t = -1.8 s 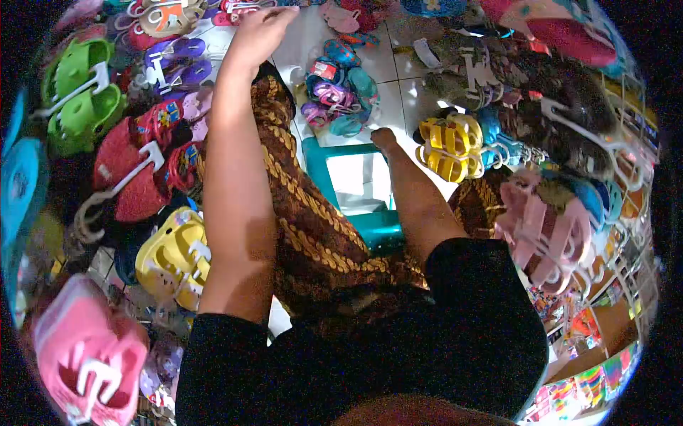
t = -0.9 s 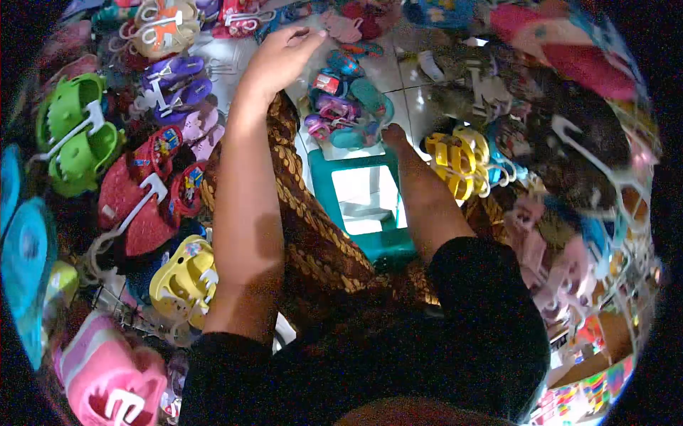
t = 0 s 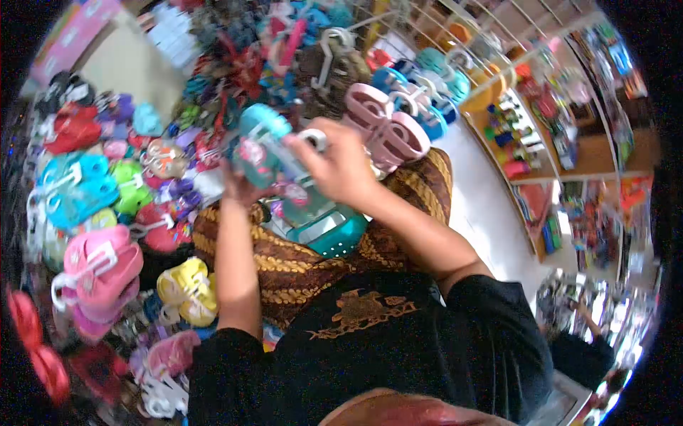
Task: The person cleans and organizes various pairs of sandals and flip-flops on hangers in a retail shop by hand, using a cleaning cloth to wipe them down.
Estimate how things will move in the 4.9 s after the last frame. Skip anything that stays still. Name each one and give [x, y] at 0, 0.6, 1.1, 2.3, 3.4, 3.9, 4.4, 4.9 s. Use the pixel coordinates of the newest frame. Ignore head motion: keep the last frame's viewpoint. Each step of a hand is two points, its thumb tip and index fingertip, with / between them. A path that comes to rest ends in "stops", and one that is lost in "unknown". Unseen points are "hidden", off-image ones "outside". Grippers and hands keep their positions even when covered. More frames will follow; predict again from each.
turquoise cartoon slides on hangers: [280, 170] [310, 169] [330, 199] [350, 251] [284, 191] [275, 186] [253, 166] [196, 158]
dark brown flip-flops on hangers: [333, 72] [333, 72] [333, 72] [333, 72] [333, 72] [329, 70] [303, 75] [212, 44]
left hand: [220, 155]/[262, 140] [276, 177]/[306, 165] [277, 179]/[296, 169] [318, 213]/[323, 200] [249, 177]/[253, 169] [245, 173]/[251, 169] [221, 160]/[225, 156] [183, 149]/[183, 158]
right hand: [290, 143]/[302, 147] [341, 141]/[353, 156] [352, 188]/[367, 182] [321, 195]/[337, 199] [340, 36]/[349, 22] [334, 38]/[348, 27] [293, 31]/[304, 23] [190, 3]/outside

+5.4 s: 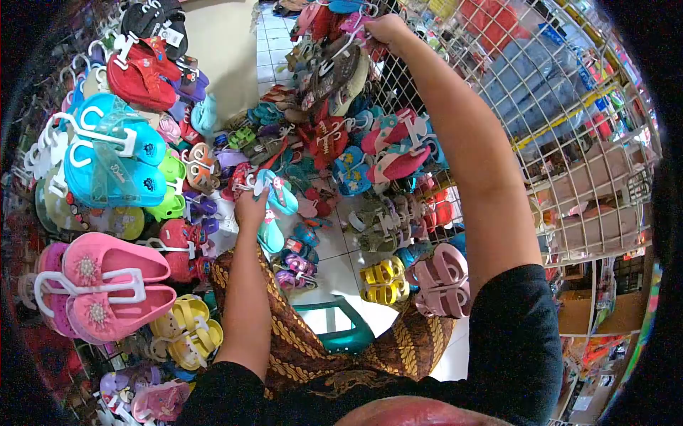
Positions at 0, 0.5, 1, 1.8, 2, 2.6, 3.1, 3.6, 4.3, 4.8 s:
turquoise cartoon slides on hangers: [273, 208] [273, 206] [276, 209] [403, 326] [402, 319] [411, 229] [418, 213] [428, 215] [424, 209] [429, 202]
dark brown flip-flops on hangers: [336, 75] [368, 79] stops
left hand: [268, 189]/[259, 194] [268, 187]/[259, 193] [272, 190]/[262, 192] [382, 316]/[371, 288] [412, 306]/[399, 287] [423, 211]/[425, 194] [439, 196]/[440, 184] [457, 205]/[457, 196] [448, 202]/[454, 178] [431, 205]/[434, 180]
right hand: [356, 24]/[363, 31] [394, 55]/[400, 50] [411, 34]/[424, 23] [426, 360]/[444, 297] [431, 340]/[399, 314] [405, 260]/[412, 243] [396, 234]/[412, 227] [414, 239]/[414, 233] [394, 235]/[403, 234] [404, 230]/[412, 234]

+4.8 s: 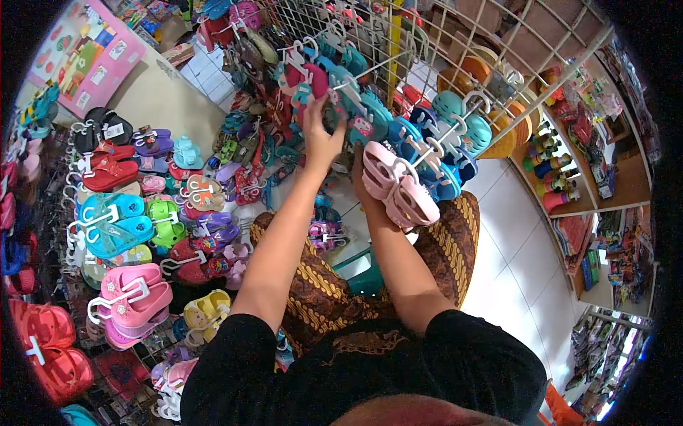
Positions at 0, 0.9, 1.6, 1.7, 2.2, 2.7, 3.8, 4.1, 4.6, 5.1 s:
turquoise cartoon slides on hangers: [357, 114] [384, 96] [403, 93] [405, 93] [383, 100] stops
purple and pink toddler sandals on hangers: [326, 234] [326, 234] [326, 234] [326, 234] [326, 234] [326, 234] [316, 234] [302, 218] [313, 220] [304, 208]
left hand: [344, 117]/[327, 94] [375, 97]/[362, 74] [399, 75]/[379, 50] [403, 76]/[385, 49] [262, 149]/[265, 147] [220, 193]/[231, 188] [237, 176]/[245, 175] [256, 183]/[261, 186] [283, 198]/[294, 207] [281, 191]/[295, 192]
right hand: [365, 152]/[373, 153] [374, 166]/[380, 163] [369, 167]/[375, 164] [368, 168]/[373, 164] [362, 189]/[367, 186] [330, 210]/[333, 208] [328, 239]/[329, 234] [318, 218]/[325, 216] [334, 214]/[340, 217] [320, 200]/[326, 200]

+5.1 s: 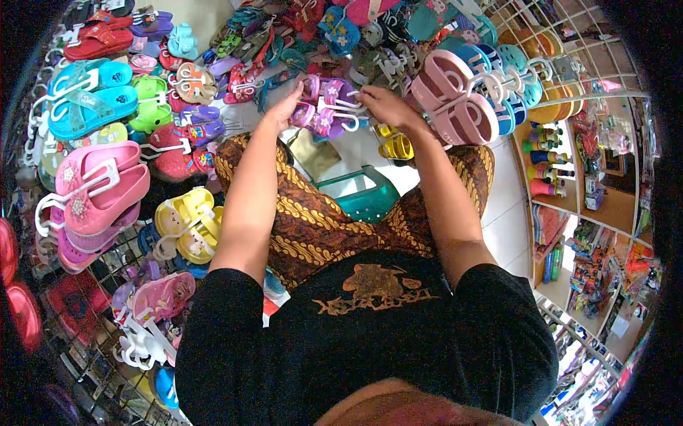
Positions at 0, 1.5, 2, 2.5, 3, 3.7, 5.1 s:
purple and pink toddler sandals on hangers: [323, 105] [297, 95] [289, 98] [288, 81] [285, 51] [281, 38] [301, 33]
small blue sandals on a hanger: [332, 127] [310, 121] [319, 110] [319, 89] [319, 76] [317, 68] [313, 81]
left hand: [303, 82]/[315, 88] [284, 82]/[296, 80] [293, 74]/[313, 78] [274, 73]/[293, 75] [270, 84]/[278, 79] [326, 74]/[290, 52] [316, 81]/[293, 62]
right hand: [356, 96]/[357, 100] [346, 65]/[334, 61] [300, 54]/[287, 51] [300, 28]/[290, 25] outside outside outside

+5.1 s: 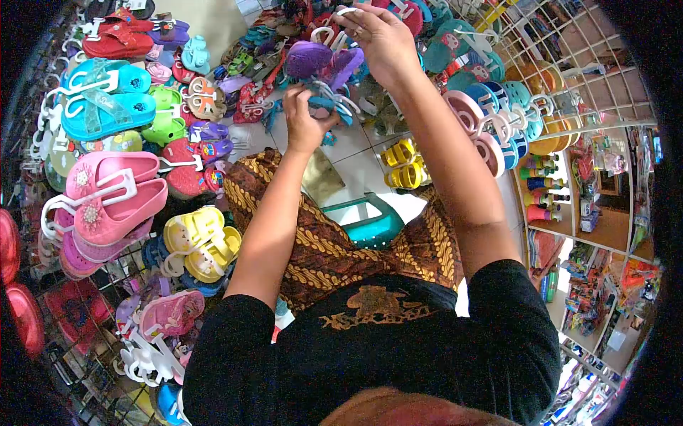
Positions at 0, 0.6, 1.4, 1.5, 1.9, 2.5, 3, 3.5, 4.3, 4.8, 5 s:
purple and pink toddler sandals on hangers: [323, 62] [296, 72] [322, 74] [322, 77] [331, 89] [351, 87] [354, 90] [355, 96] [351, 100] [350, 100] [358, 111]
small blue sandals on a hanger: [326, 108] [334, 115] [328, 128] [332, 133] [342, 142] [326, 126] [330, 130] [325, 127] [317, 116] [306, 124] [304, 133]
left hand: [334, 110]/[314, 90] [340, 104]/[324, 95] [329, 120]/[321, 106] [332, 120]/[328, 110] [341, 131]/[336, 116] [327, 116]/[318, 113] [333, 114]/[323, 111] [331, 113]/[323, 112] [314, 101]/[310, 104] [307, 106]/[301, 111] [303, 112]/[296, 118]
right hand: [360, 8]/[352, 6] [329, 23]/[327, 19] [365, 30]/[365, 26] [363, 34]/[363, 30] [370, 43]/[367, 37] [398, 54]/[400, 49] [387, 55]/[388, 50] [381, 66]/[382, 60] [364, 97]/[376, 97] [369, 81]/[377, 87] [367, 84]/[376, 89]

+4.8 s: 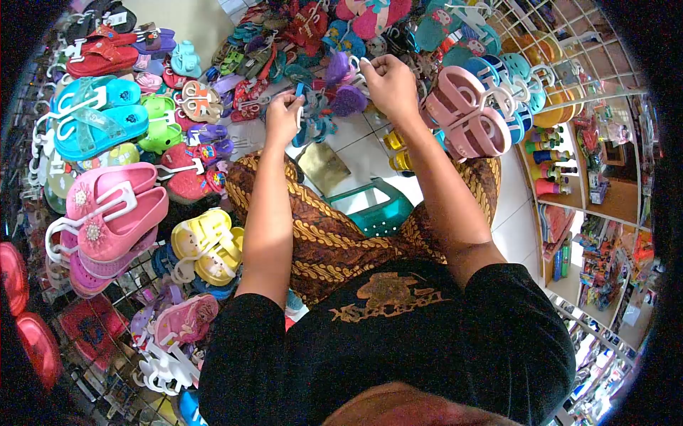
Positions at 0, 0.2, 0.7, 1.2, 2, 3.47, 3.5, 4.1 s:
purple and pink toddler sandals on hangers: [345, 85] [354, 95] [346, 137] [386, 150] [406, 208] [433, 42] [435, 42] [447, 46]
small blue sandals on a hanger: [302, 115] [302, 124] [321, 138] [436, 177] stops
left hand: [302, 97]/[296, 102] [299, 103]/[293, 110] [316, 130]/[308, 135] [378, 169]/[375, 106] [379, 178]/[408, 169] [409, 56]/[419, 59] [410, 56]/[421, 59] [366, 72]/[367, 77]
right hand: [362, 64]/[372, 70] [361, 68]/[371, 72] [372, 124]/[362, 107] [433, 149]/[414, 107] [432, 150]/[431, 107] [464, 5]/[459, 2] [469, 6]/[463, 3] [532, 18]/[528, 8]

